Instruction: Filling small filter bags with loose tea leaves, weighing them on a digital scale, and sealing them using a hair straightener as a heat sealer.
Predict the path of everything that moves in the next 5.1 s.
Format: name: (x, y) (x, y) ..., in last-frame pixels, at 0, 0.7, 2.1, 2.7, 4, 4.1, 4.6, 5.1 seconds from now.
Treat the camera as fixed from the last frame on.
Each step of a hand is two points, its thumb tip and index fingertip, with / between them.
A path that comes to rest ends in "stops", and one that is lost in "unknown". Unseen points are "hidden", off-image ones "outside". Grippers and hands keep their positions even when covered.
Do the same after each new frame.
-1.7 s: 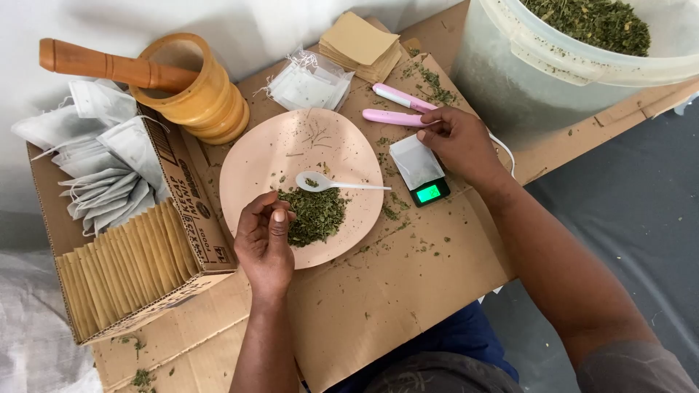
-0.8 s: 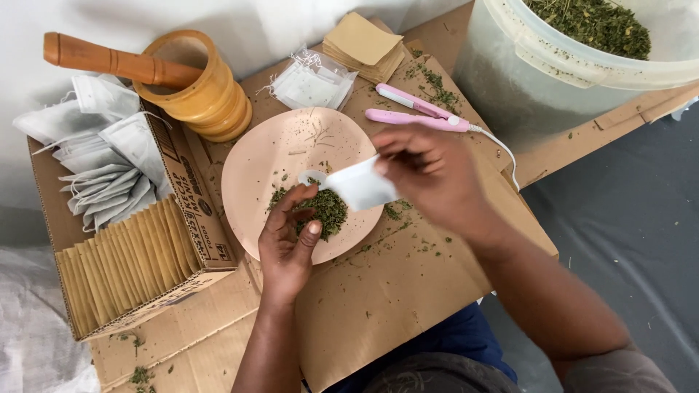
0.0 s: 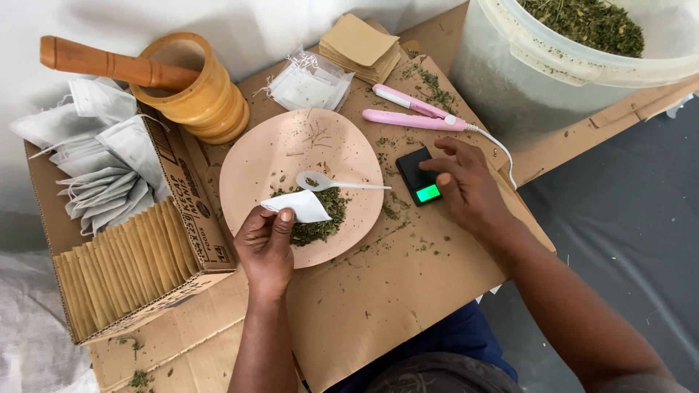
white filter tea bag: (297, 206) (295, 206) (295, 207) (296, 207) (328, 198) (352, 186) (421, 153) (418, 161)
left hand: (284, 213)/(284, 212) (283, 210)/(283, 211) (284, 211)/(285, 210) (285, 211)/(286, 208) (315, 223)/(300, 194) (312, 222)/(299, 190) (306, 217)/(296, 190) (303, 217)/(293, 190)
right hand: (444, 172)/(423, 165) (439, 172)/(419, 170) (442, 180)/(441, 151) (443, 182)/(438, 152) (346, 211)/(341, 198) (370, 204)/(367, 187) (443, 168)/(440, 153) (442, 171)/(440, 152)

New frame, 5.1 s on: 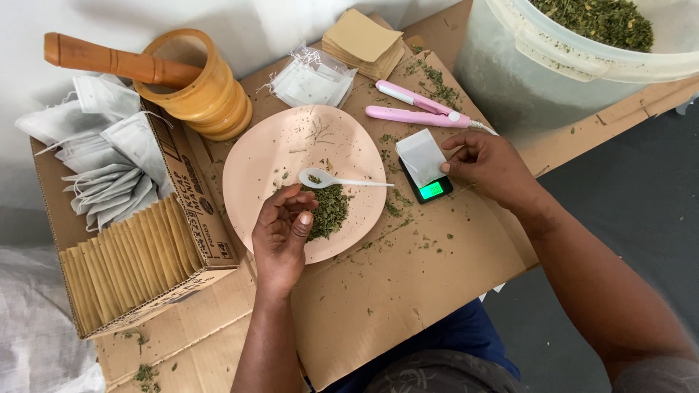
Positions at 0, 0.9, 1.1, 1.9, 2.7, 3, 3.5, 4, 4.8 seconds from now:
right hand: (446, 167)/(444, 148) (464, 149)/(460, 142) (464, 148)/(460, 143) (464, 148)/(460, 143) (464, 148)/(461, 144) (464, 149)/(461, 143) (465, 149)/(461, 144) (462, 152)/(459, 144) (449, 163)/(448, 147)

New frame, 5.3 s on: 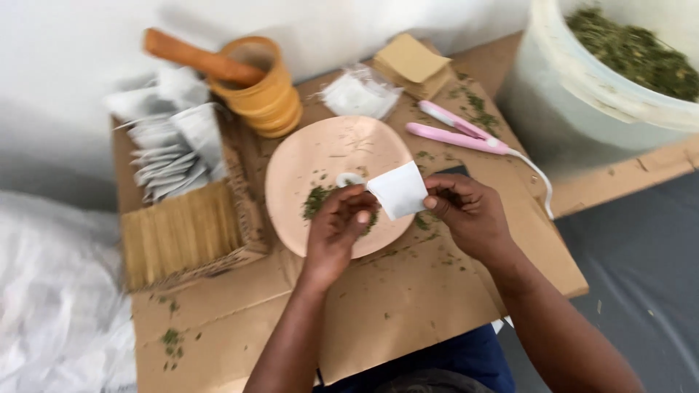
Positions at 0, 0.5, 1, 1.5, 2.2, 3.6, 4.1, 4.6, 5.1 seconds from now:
white filter tea bag: (398, 190) (326, 194) (333, 182) (337, 186) (331, 202) (323, 221) (327, 234) stops
pink hair straightener: (459, 132) (459, 132) (459, 132) (459, 132) (459, 132) (359, 216) (346, 220) stops
left hand: (367, 215)/(362, 189) (335, 212)/(328, 208) (344, 204)/(337, 204) (344, 212)/(342, 208) (329, 217)/(320, 200) (312, 227)/(312, 221) stops
right hand: (424, 198)/(424, 179) (354, 197)/(354, 175) (331, 203)/(344, 188) (333, 209)/(346, 180) (358, 202)/(353, 181) (366, 232)/(357, 189) (352, 233)/(346, 199) (351, 231)/(344, 200) (347, 229)/(342, 201)

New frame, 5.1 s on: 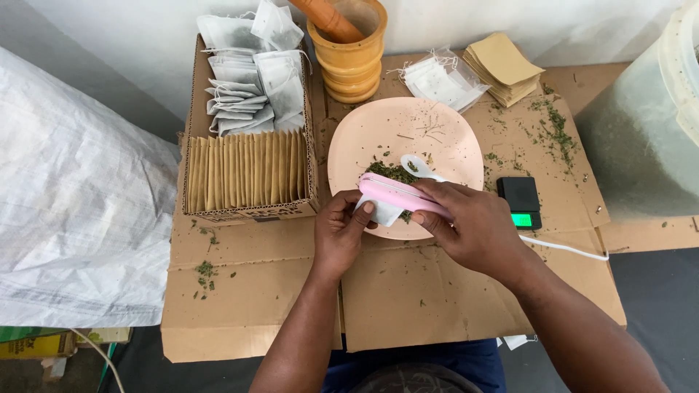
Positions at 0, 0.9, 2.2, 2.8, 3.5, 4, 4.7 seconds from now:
left hand: (370, 202)/(370, 199) (369, 204)/(367, 202) (381, 212)/(372, 201) stops

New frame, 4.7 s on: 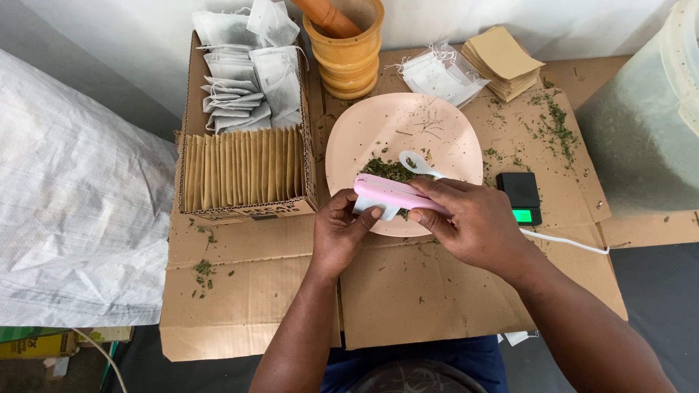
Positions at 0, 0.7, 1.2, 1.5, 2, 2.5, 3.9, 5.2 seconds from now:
white filter tea bag: (379, 205) (381, 210) (380, 211) (380, 211) (381, 211) (380, 212) (356, 238) (363, 240)
pink hair straightener: (407, 196) (407, 197) (405, 197) (405, 197) (406, 197) (406, 197) (568, 140) (630, 172)
left hand: (382, 210)/(368, 201) (377, 206)/(369, 202) (376, 203)/(372, 202) (374, 203)/(374, 203) (374, 203)/(371, 208) (374, 204)/(371, 208) (349, 243)/(347, 243) (340, 235)/(333, 224)
right hand: (413, 208)/(407, 179) (411, 209)/(404, 181) (411, 209)/(405, 181) (412, 209)/(404, 181) (413, 211)/(405, 182) (412, 211)/(403, 181) (544, 144)/(558, 123) (525, 83)/(515, 78)

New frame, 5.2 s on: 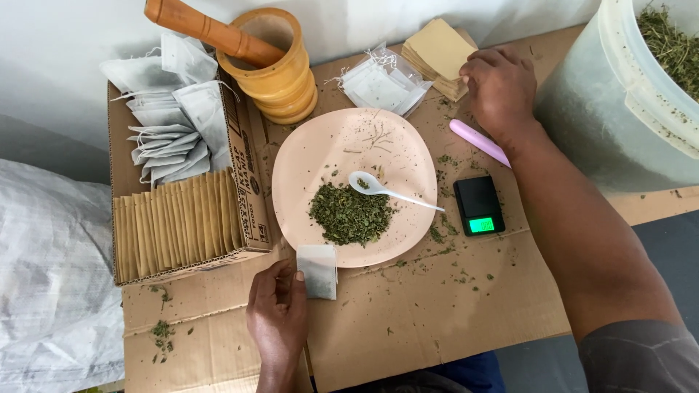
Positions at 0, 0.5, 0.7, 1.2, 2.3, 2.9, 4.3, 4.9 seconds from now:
brown paper envelope: (442, 48) (457, 86) (404, 184) (349, 251) (351, 239) (352, 240) (367, 213) (366, 213)
left hand: (298, 275)/(289, 263) (285, 278)/(280, 268) (318, 244)/(307, 228) (364, 199)/(351, 183) (368, 188)/(360, 175) (370, 182)/(365, 170) (365, 198)/(365, 175) (357, 210)/(365, 179)
right hand: (475, 77)/(463, 73) (500, 54)/(497, 42) (440, 125)/(439, 102) (384, 198)/(380, 164) (378, 193)/(380, 178) (380, 199)/(376, 181) (370, 212)/(364, 200) (370, 212)/(386, 212)

